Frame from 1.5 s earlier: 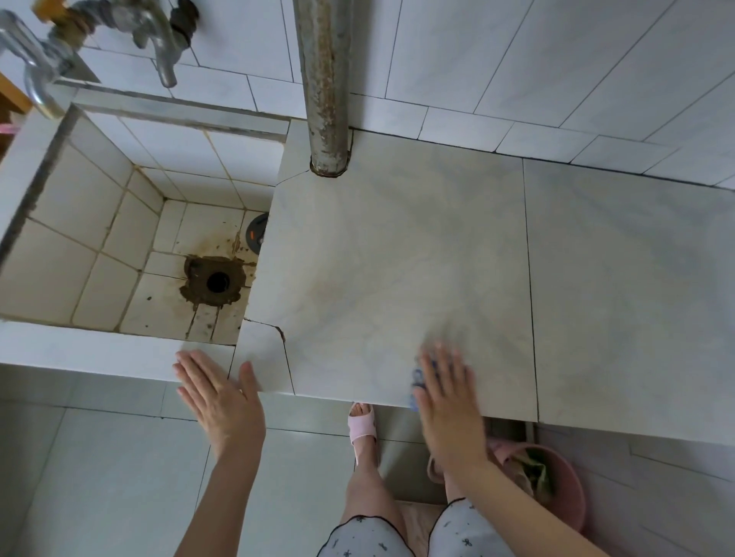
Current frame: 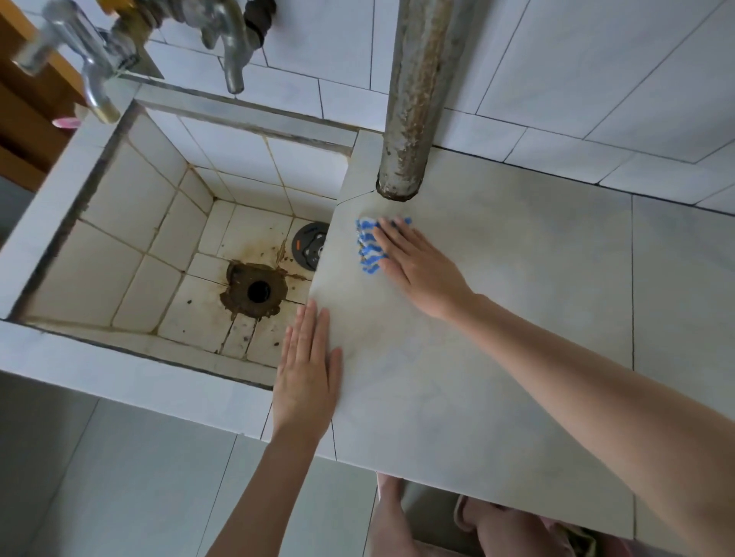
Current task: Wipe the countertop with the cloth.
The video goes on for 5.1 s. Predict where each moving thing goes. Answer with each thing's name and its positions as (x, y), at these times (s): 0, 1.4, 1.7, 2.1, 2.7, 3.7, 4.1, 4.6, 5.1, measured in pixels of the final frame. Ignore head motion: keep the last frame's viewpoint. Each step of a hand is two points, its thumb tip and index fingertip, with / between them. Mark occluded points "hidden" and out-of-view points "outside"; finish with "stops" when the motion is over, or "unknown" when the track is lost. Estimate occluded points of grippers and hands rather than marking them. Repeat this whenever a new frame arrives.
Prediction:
blue and white zigzag cloth: (381, 243) (417, 213) (385, 287) (459, 252) (407, 325) (367, 346) (510, 220) (436, 193) (510, 179)
left hand: (334, 344)/(319, 308) (334, 344)/(320, 308) (334, 345)/(319, 309) (338, 345)/(320, 307) (335, 346)/(321, 308) (315, 390)/(295, 351) (375, 318)/(359, 280) (395, 284)/(381, 249) (395, 285)/(382, 248)
right hand: (380, 254)/(378, 225) (393, 226)/(403, 207) (383, 314)/(372, 285) (452, 272)/(447, 247) (414, 348)/(399, 319) (368, 373)/(357, 341) (497, 234)/(504, 205) (440, 207)/(428, 182) (506, 192)/(510, 163)

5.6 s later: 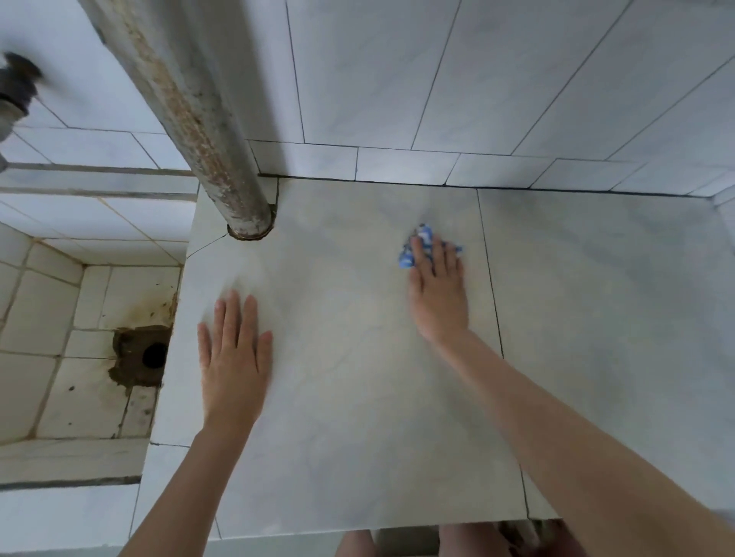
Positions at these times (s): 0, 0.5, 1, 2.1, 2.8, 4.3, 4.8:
blue and white zigzag cloth: (426, 250) (528, 277) (422, 367) (415, 437) (437, 473) (485, 443) (493, 372)
left hand: (265, 332)/(244, 299) (277, 384)/(255, 349) (283, 405)/(260, 368) (300, 437)/(275, 396) (301, 442)/(276, 397) (276, 471)/(253, 420) (304, 443)/(280, 394)
right hand: (418, 268)/(421, 245) (519, 293)/(527, 266) (422, 391)/(411, 360) (410, 466)/(409, 422) (423, 508)/(427, 457) (468, 470)/(473, 426) (483, 394)/(487, 358)

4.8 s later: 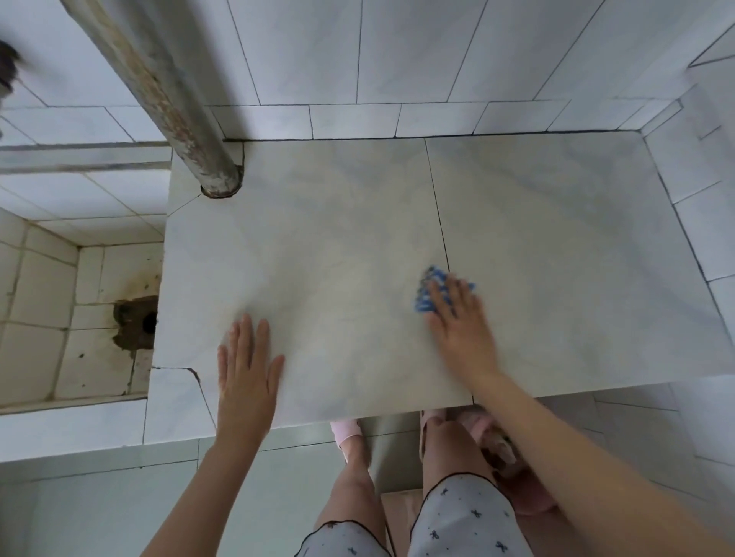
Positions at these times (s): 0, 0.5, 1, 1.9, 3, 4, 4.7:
blue and white zigzag cloth: (441, 292) (417, 377) (574, 367) (477, 299) (561, 222) (539, 185) (422, 213)
left hand: (280, 356)/(259, 323) (357, 338)/(341, 305) (375, 332)/(361, 298) (416, 278)/(397, 248) (411, 263)/(397, 235) stops
right hand: (432, 309)/(437, 282) (411, 404)/(408, 367) (560, 384)/(572, 357) (468, 316)/(468, 287) (560, 226)/(558, 221) (534, 181)/(543, 161) (422, 223)/(418, 202)

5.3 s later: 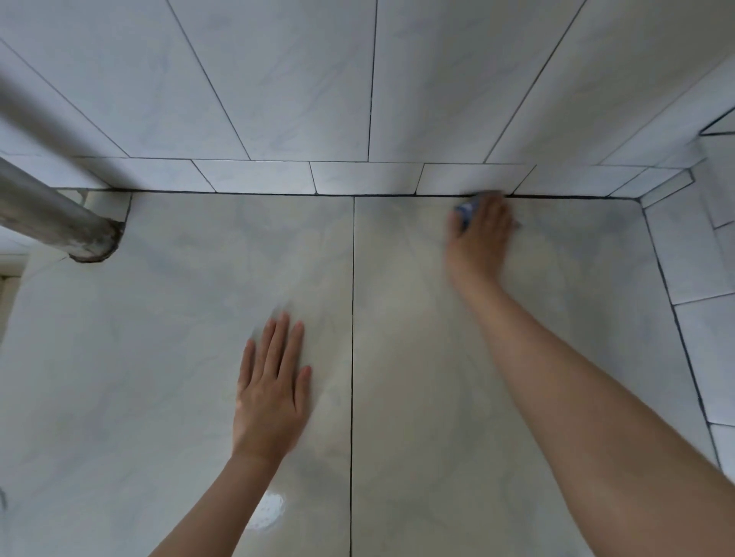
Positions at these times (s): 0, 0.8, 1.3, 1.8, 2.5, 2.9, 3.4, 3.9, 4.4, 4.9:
blue and white zigzag cloth: (480, 214) (503, 214) (617, 223) (498, 278) (663, 363) (452, 421) (706, 496) (506, 516) (707, 538) (441, 551)
left hand: (301, 365)/(292, 325) (302, 365)/(294, 324) (302, 365)/(294, 324) (303, 365)/(291, 324) (332, 377)/(304, 334) (349, 408)/(328, 360) (351, 435)/(332, 381) (347, 466)/(329, 406) (335, 479)/(323, 420) (323, 496)/(312, 435)
right hand: (461, 216)/(491, 201) (490, 221)/(510, 198) (607, 226)/(638, 211) (477, 295)/(485, 269) (639, 372)/(658, 346) (429, 446)/(436, 399) (683, 506)/(705, 472) (487, 540)/(501, 489) (674, 544)/(685, 513) outside/(434, 520)

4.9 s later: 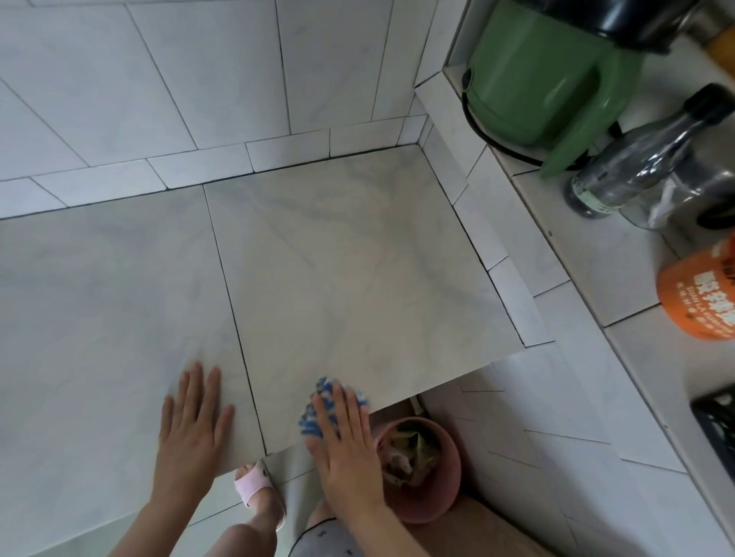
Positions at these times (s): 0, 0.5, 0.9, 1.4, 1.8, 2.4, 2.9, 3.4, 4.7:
blue and white zigzag cloth: (330, 409) (431, 355) (266, 428) (405, 297) (234, 351) (240, 386) (242, 316) (256, 338) (142, 409)
left hand: (227, 404)/(211, 370) (221, 407)/(209, 371) (188, 416)/(177, 380) (186, 409)/(175, 370) (171, 401)/(166, 367) (219, 373)/(221, 351) (222, 329)/(228, 320) (138, 397)/(125, 367) (69, 432)/(42, 410)
right hand: (312, 431)/(322, 393) (406, 366)/(427, 339) (247, 458)/(252, 416) (387, 306)/(406, 281) (223, 372)/(224, 342) (249, 366)/(246, 350) (269, 315)/(261, 308) (260, 338)/(266, 298) (141, 426)/(124, 403)

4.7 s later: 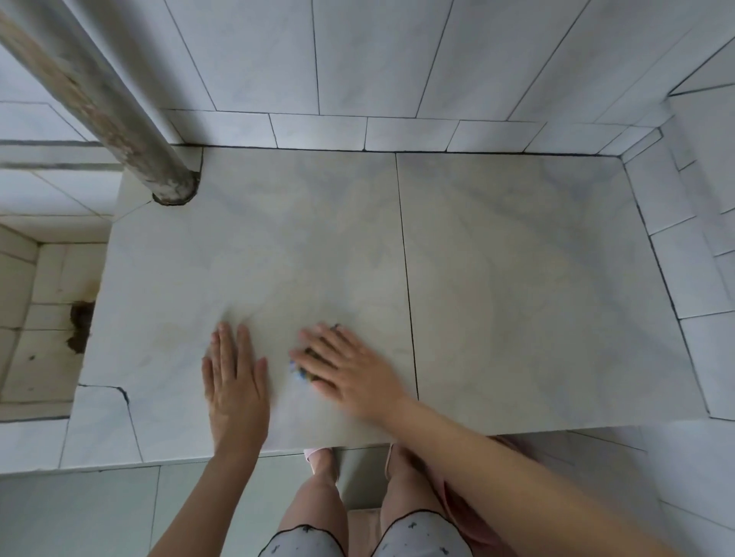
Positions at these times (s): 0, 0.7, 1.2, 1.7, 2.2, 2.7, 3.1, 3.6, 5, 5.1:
blue and white zigzag cloth: (316, 357) (363, 340) (470, 347) (631, 377) (530, 348) (641, 290) (489, 276) (517, 230) (531, 187) (581, 179)
left hand: (258, 358)/(236, 330) (260, 359)/(238, 330) (345, 341)/(333, 307) (413, 343)/(402, 307) (417, 329)/(402, 292) (422, 283)/(406, 250) (423, 270)/(405, 238) (420, 256)/(405, 226) stops
right hand: (315, 373)/(301, 346) (359, 357)/(350, 326) (452, 356)/(462, 325) (616, 382)/(619, 366) (520, 353)/(525, 325) (624, 288)/(640, 274) (485, 288)/(480, 264) (506, 241)/(507, 222) (517, 212)/(521, 188) (563, 197)/(571, 177)

